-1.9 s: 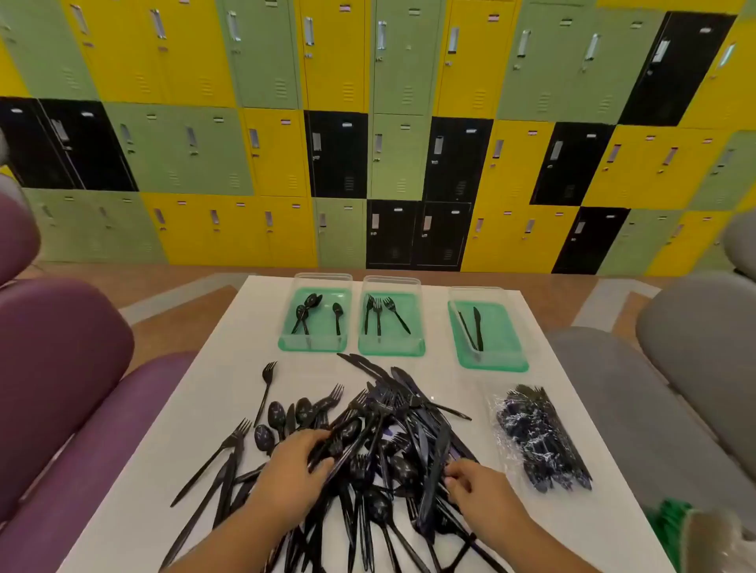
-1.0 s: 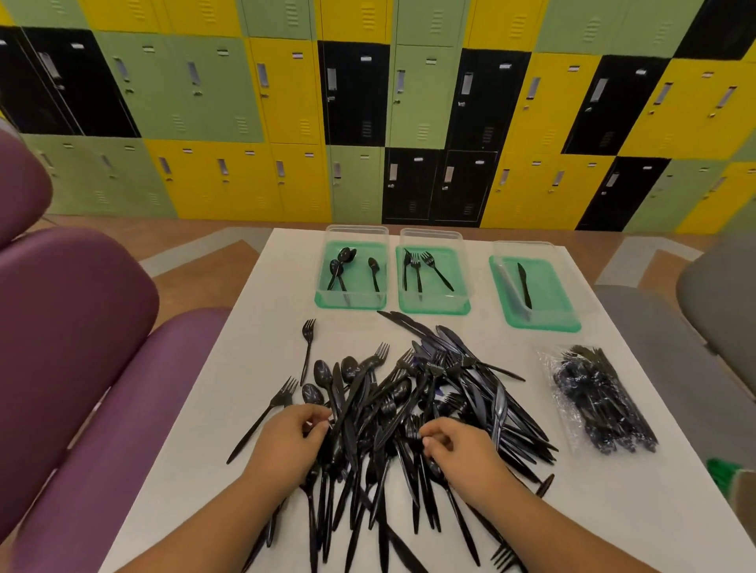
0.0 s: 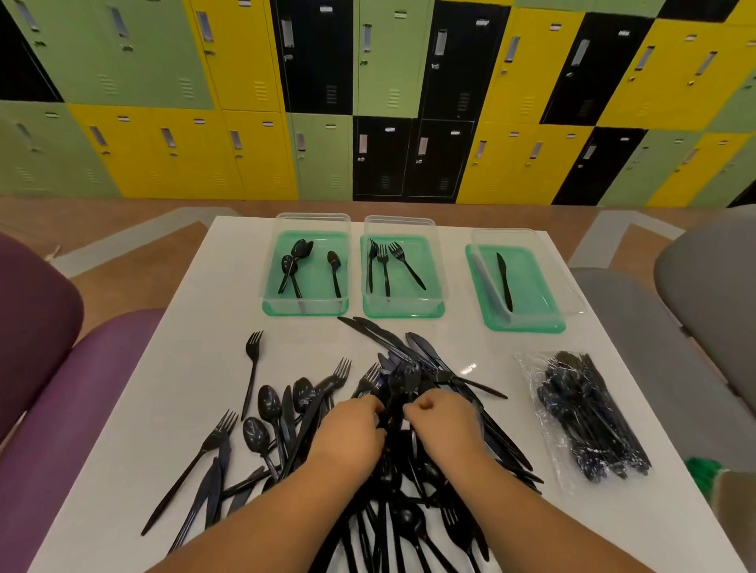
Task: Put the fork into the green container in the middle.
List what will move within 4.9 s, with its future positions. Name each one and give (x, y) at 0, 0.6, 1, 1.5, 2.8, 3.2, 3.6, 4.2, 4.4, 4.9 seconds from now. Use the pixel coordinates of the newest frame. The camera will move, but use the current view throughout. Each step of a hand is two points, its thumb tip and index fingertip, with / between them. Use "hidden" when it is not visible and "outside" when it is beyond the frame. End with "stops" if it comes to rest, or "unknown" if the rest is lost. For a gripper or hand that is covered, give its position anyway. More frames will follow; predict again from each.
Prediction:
bunch of black plastic forks: hidden (347, 385) (363, 392) (367, 399) (348, 384) (334, 383) (297, 424) (312, 492) (314, 507) (328, 514)
bunch of black plastic forks: hidden (438, 390) (452, 381) (466, 359) (476, 366) (440, 407) (391, 465) (415, 452) (453, 438) (453, 478)
left hand: (383, 421)/(383, 399) (338, 397)/(344, 393) (378, 403)/(373, 411) (382, 408)/(379, 419) (353, 395)/(341, 386) (334, 390)/(330, 408) (300, 437)/(304, 440) (322, 503)/(319, 502) (325, 521)/(316, 517) (328, 518)/(326, 518)
right hand: (409, 406)/(418, 425) (435, 406)/(439, 414) (445, 392)/(451, 404) (462, 378)/(461, 382) (484, 378)/(490, 374) (438, 412)/(436, 412) (373, 495)/(399, 496) (394, 466)/(394, 451) (436, 444)/(430, 446) (431, 503)/(442, 515)

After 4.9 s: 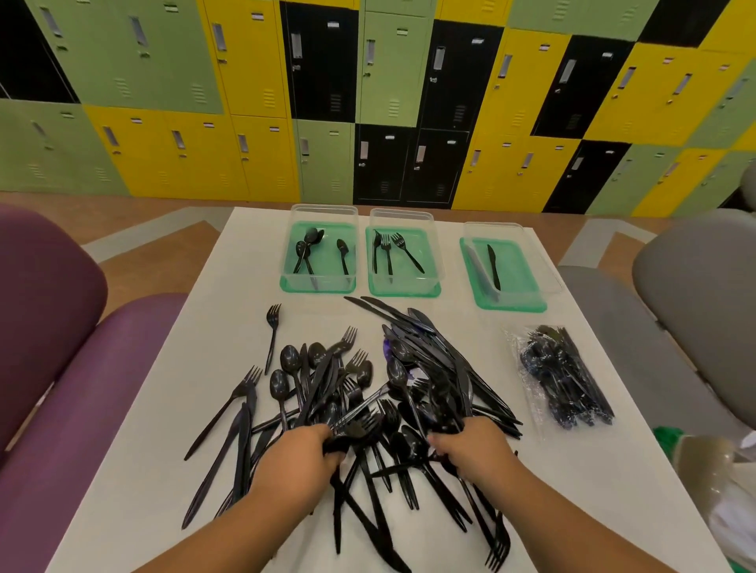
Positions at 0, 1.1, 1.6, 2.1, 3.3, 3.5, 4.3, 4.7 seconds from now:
bunch of black plastic forks: (343, 442) (392, 421) (416, 445) (409, 442) (327, 390) (320, 386) (226, 387) (239, 346)
bunch of black plastic forks: (446, 418) (507, 492) (479, 515) (474, 489) (433, 387) (429, 389) (427, 367) (426, 351)
left hand: (343, 444)/(340, 446) (406, 438)/(396, 431) (421, 464)/(410, 456) (403, 464)/(404, 459) (353, 393)/(345, 391) (338, 393)/(331, 386) (233, 397)/(221, 404) (239, 356)/(233, 362)
right hand: (428, 437)/(437, 448) (514, 512)/(513, 501) (493, 517)/(477, 497) (485, 505)/(468, 475) (446, 395)/(446, 392) (436, 401)/(441, 387) (415, 376)/(414, 369) (411, 360)/(409, 358)

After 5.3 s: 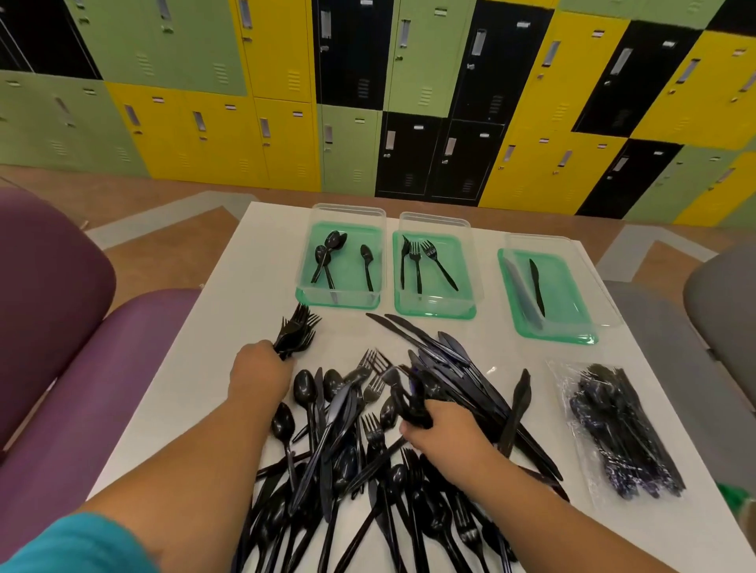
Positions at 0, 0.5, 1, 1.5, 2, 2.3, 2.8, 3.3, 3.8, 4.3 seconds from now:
bunch of black plastic forks: (288, 340) (279, 351) (315, 344) (368, 387) (326, 372) (313, 349) (367, 345) (366, 349) (358, 326) (275, 356)
bunch of black plastic forks: (413, 406) (382, 412) (449, 384) (444, 406) (424, 453) (440, 437) (470, 409) (470, 406) (459, 399) (379, 405)
left hand: (288, 357)/(274, 364) (279, 366)/(268, 370) (323, 356)/(313, 353) (367, 404)/(356, 404) (340, 380)/(331, 392) (318, 356)/(311, 367) (374, 366)/(351, 364) (367, 379)/(352, 373) (364, 336)/(353, 349) (295, 363)/(293, 373)
right hand: (401, 420)/(404, 429) (375, 427)/(385, 429) (425, 383)/(417, 386) (420, 427)/(422, 428) (413, 469)/(425, 481) (425, 455)/(434, 473) (439, 417)/(454, 431) (438, 412)/(446, 420) (439, 403)/(429, 404) (364, 433)/(371, 431)

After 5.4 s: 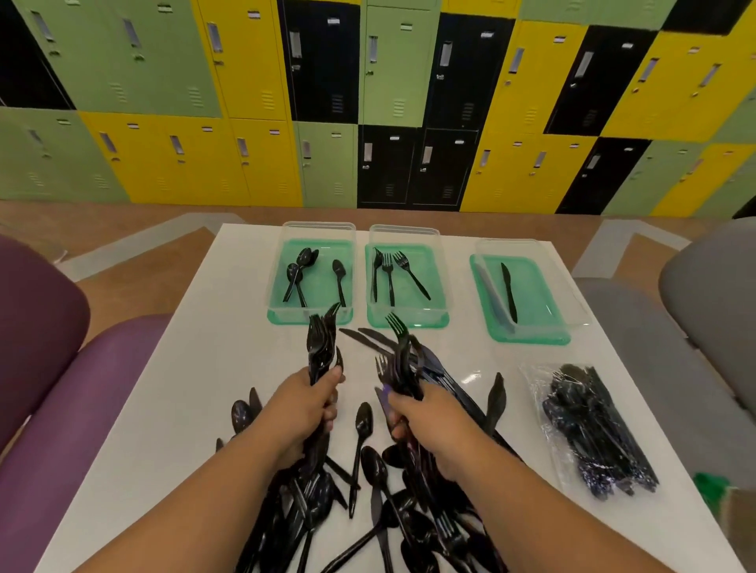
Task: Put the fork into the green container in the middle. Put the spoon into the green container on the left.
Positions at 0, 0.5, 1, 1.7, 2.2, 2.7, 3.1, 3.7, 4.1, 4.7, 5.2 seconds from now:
bunch of black plastic forks: (318, 369) (382, 249) (390, 272) (393, 272) (391, 279) stops
bunch of black plastic forks: (408, 380) (424, 250) (414, 274) stops
black plastic fork: hidden hidden hidden hidden hidden (462, 559) (469, 557) (416, 563) (343, 517) (376, 474) (327, 467)
black plastic fork: hidden hidden hidden hidden hidden hidden hidden hidden (439, 438) (420, 445) (426, 410)
left hand: (338, 367)/(343, 383) (392, 243)/(396, 252) (394, 276)/(384, 273) (396, 280)/(394, 262) (380, 379)/(400, 374) (370, 495)/(387, 493) (394, 512)/(409, 508) (428, 535)/(433, 560) (352, 510)/(348, 527) (380, 456)/(394, 466) (329, 456)/(347, 466)
right hand: (390, 394)/(386, 401) (413, 242)/(410, 244) (406, 281)/(403, 284) (422, 278)/(426, 268) (458, 388)/(448, 385) (447, 534)/(478, 553) (449, 554)/(472, 564) (438, 513)/(453, 543) (434, 448)/(432, 428) (421, 418)/(424, 416) (429, 418)/(424, 398)

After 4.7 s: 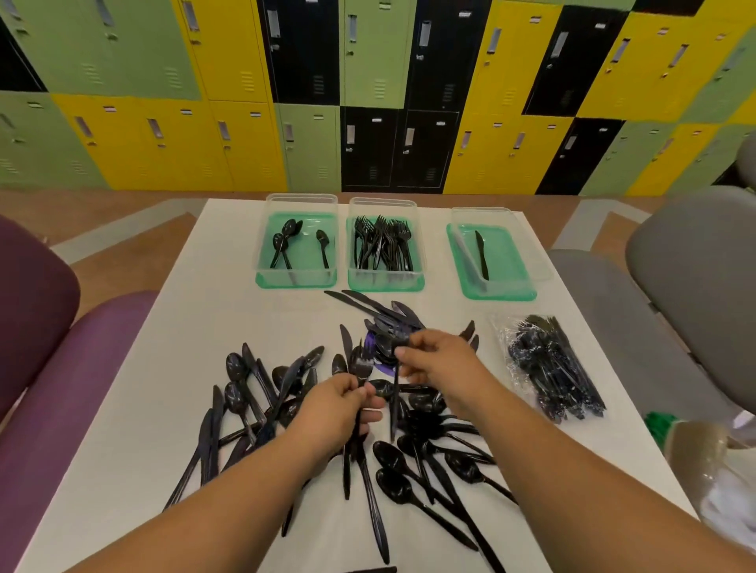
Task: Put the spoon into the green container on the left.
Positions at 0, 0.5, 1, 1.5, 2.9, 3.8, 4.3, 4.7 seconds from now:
black plastic fork: (358, 402) (315, 401) (326, 383) (356, 379) (340, 318) (389, 244) hidden hidden
black plastic fork: (396, 376) (404, 355) (394, 347) (372, 377) (345, 318) (396, 242) hidden hidden
left hand: (361, 386)/(373, 394) (316, 393)/(333, 399) (353, 376)/(346, 383) (364, 361)/(372, 371) (347, 307)/(365, 320) (246, 332)/(262, 327) (244, 367)/(256, 364) (214, 435)/(190, 437)
right hand: (397, 353)/(399, 351) (406, 361)/(403, 346) (385, 355)/(395, 361) (362, 380)/(366, 395) (342, 330)/(334, 313) (391, 255)/(390, 267) (372, 329)/(365, 326) (358, 406)/(350, 405)

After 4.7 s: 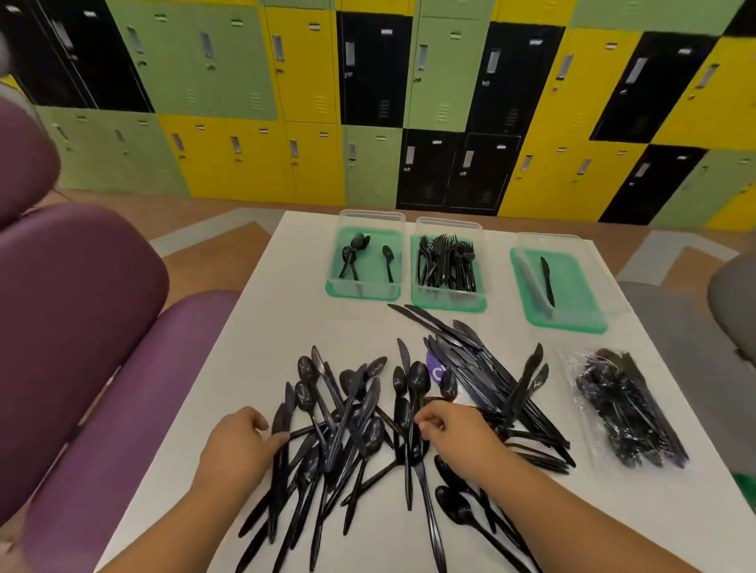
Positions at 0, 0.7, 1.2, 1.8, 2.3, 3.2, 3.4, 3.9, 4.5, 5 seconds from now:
bunch of black plastic spoons: hidden (306, 379) (306, 381) (311, 374) (313, 359) (313, 453) (315, 457) (304, 437) (336, 405) (325, 378)
bunch of black plastic spoons: hidden hidden (416, 392) (425, 368) (444, 379) (426, 373) (428, 374) (491, 368) (462, 370) (476, 378)
left hand: (285, 429)/(265, 427) (324, 376)/(300, 407) (318, 386)/(307, 410) (311, 385)/(321, 396) (318, 372)/(326, 387) (329, 471)/(303, 474) (326, 482)/(304, 481) (301, 459)/(302, 460) (326, 423)/(322, 433) (332, 394)/(325, 402)
right hand: (421, 419)/(412, 417) (413, 422)/(401, 423) (410, 394)/(427, 398) (419, 381)/(442, 396) (433, 394)/(438, 408) (422, 383)/(434, 378) (435, 385)/(439, 390) (482, 379)/(481, 386) (456, 391)/(458, 401) (476, 398)/(478, 393)

